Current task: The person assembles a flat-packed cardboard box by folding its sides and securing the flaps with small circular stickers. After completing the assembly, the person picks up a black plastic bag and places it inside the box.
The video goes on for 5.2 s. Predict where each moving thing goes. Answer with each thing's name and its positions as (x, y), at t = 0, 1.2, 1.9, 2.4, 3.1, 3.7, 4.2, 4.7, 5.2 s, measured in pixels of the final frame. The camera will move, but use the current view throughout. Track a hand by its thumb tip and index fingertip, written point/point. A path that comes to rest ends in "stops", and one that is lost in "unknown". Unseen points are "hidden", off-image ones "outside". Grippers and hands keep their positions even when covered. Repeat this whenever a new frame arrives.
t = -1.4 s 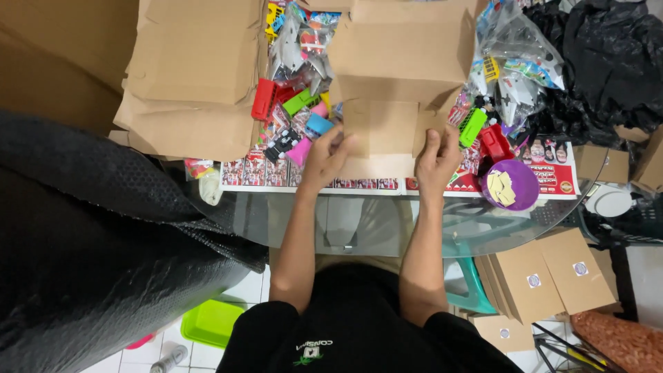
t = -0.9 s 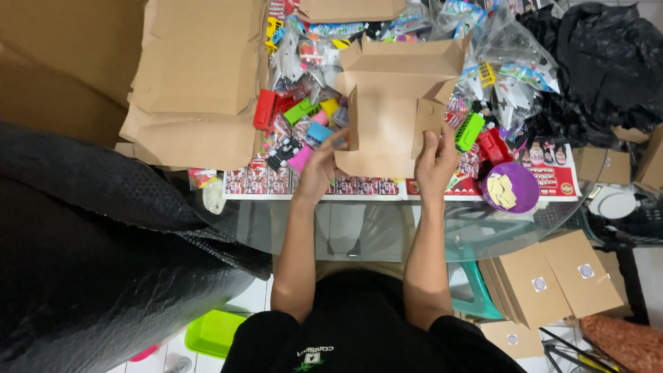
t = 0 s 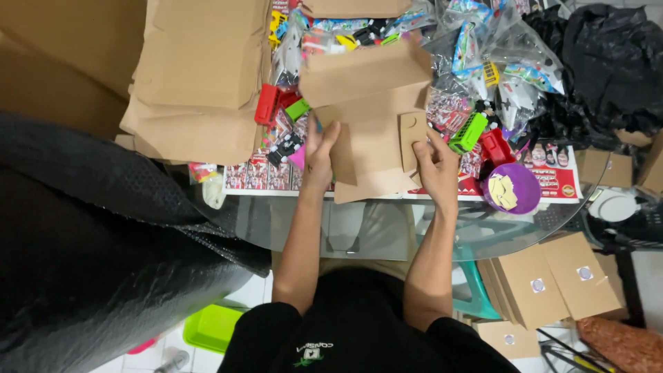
brown cardboard folding box: (371, 119) (359, 108) (375, 128) (374, 146) (385, 140) (377, 162) (387, 149) (356, 138) (356, 139)
left hand: (337, 121)/(316, 102) (320, 120)/(291, 116) (264, 122)/(293, 106) (314, 148)/(310, 116) (315, 115)/(318, 98) (322, 139)/(317, 138) (360, 107)/(372, 75) (318, 107)/(316, 88) (310, 110)/(304, 98)
right hand: (417, 142)/(419, 123) (441, 126)/(456, 111) (457, 130)/(487, 111) (432, 130)/(451, 104) (450, 97)/(463, 59) (423, 84)/(418, 69) (411, 75)/(404, 75) (413, 90)/(456, 58) (397, 128)/(433, 93)

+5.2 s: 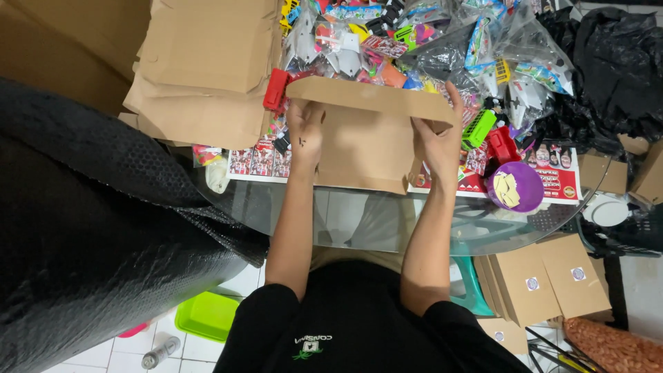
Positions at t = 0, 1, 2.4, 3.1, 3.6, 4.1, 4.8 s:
brown cardboard folding box: (368, 130) (381, 139) (429, 143) (420, 144) (421, 148) (426, 151) (432, 151)
left hand: (323, 98)/(318, 85) (337, 110)/(342, 111) (366, 96)/(370, 88) (374, 92)/(366, 82) (372, 92)/(367, 77) (384, 99)/(382, 83) (384, 101)/(382, 84)
right hand: (411, 120)/(449, 86) (447, 105)/(444, 103) (389, 72)/(387, 65) (378, 95)/(386, 84) (388, 99)/(405, 97) (395, 99)/(398, 94) (397, 97)/(399, 92)

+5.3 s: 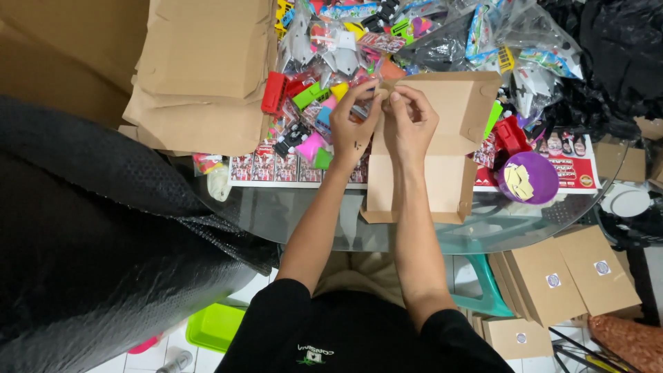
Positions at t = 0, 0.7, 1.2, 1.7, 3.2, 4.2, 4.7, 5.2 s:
brown cardboard folding box: (432, 146) (429, 148) (430, 148) (429, 149) (423, 144) (405, 133) (381, 122) (353, 131)
left hand: (384, 96)/(380, 80) (379, 98)/(375, 80) (378, 97)/(375, 84) (373, 92)/(376, 88) (364, 97)/(387, 83) (360, 87)/(346, 58) (452, 104)/(451, 66) (432, 99)/(406, 87)
right hand: (392, 93)/(394, 87) (390, 96)/(393, 91) (392, 95)/(393, 89) (391, 95)/(389, 86) (383, 102)/(376, 104) (478, 94)/(499, 65) (467, 102)/(490, 84) (426, 107)/(430, 101)

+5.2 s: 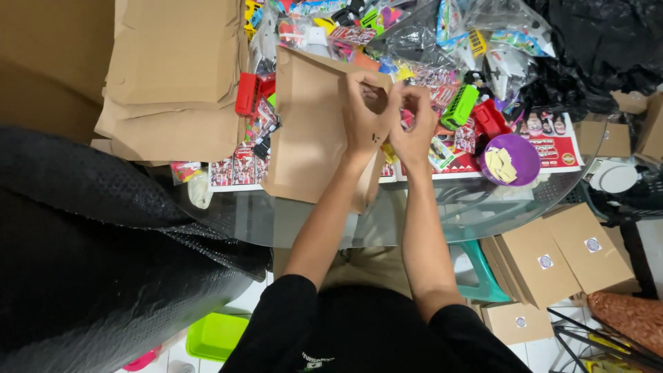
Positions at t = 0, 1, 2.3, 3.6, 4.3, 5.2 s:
brown cardboard folding box: (326, 126) (307, 118) (328, 121) stops
left hand: (402, 88)/(376, 77) (372, 76)/(363, 57) (391, 90)/(393, 84) (391, 91)/(392, 85) (386, 88)/(387, 86) (393, 92)/(397, 85)
right hand: (397, 96)/(400, 90) (384, 121)/(396, 116) (405, 89)/(405, 91) (399, 90)/(397, 95) (398, 90)/(393, 87) (397, 92)/(404, 81)

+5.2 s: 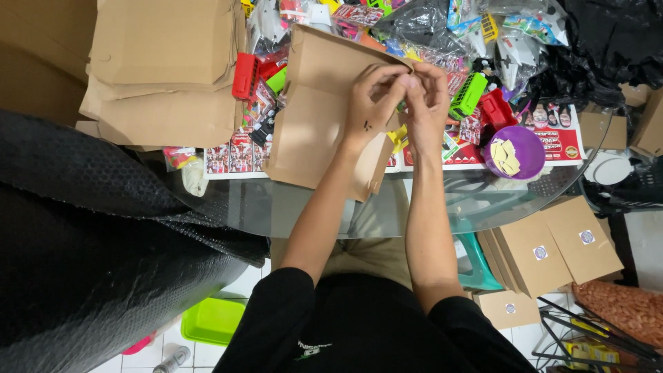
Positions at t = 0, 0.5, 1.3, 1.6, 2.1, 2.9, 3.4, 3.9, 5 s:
brown cardboard folding box: (334, 107) (332, 105) (380, 77) (375, 71) (403, 42) (395, 36) (360, 26) (362, 39) (391, 57)
left hand: (404, 80)/(409, 73) (403, 76)/(405, 65) (352, 58)/(338, 33) (345, 64)/(329, 42) (399, 79)/(334, 27) (379, 66)/(383, 38) (362, 71)/(393, 49) (376, 68)/(395, 50) (331, 54)/(329, 32)
right hand: (408, 80)/(416, 68) (415, 81)/(410, 57) (479, 80)/(471, 57) (469, 88)/(460, 66) (477, 84)/(467, 63) (456, 72)/(454, 45) (433, 76)/(471, 41) (438, 83)/(443, 64) (445, 78)/(441, 72)

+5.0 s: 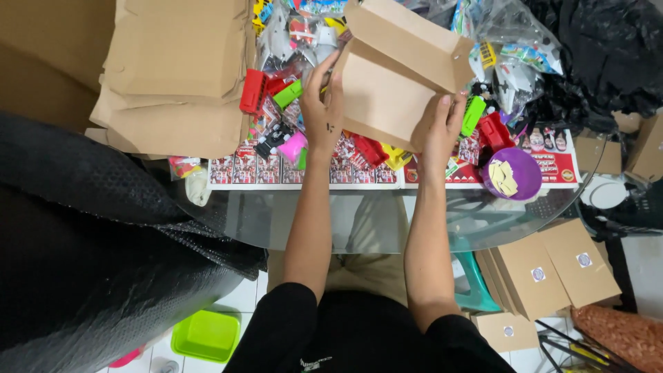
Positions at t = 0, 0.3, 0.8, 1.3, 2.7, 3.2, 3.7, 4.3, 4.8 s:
brown cardboard folding box: (396, 78) (395, 79) (395, 75) (396, 78) (389, 87) (382, 88) (380, 80) (351, 95) (349, 90)
left hand: (339, 73)/(338, 53) (339, 75)/(333, 59) (331, 93)/(343, 55) (339, 78)/(333, 60) (331, 70)/(341, 61) (332, 77)/(321, 54) (383, 105)/(390, 93) (413, 102)/(411, 83) (409, 98)/(397, 81)
right hand: (447, 99)/(443, 93) (446, 99)/(452, 86) (446, 100)/(451, 84) (450, 100)/(459, 87) (456, 99)/(466, 93) (438, 94)/(429, 107) (435, 101)/(445, 86) (418, 99)/(408, 83) (423, 98)/(412, 98)

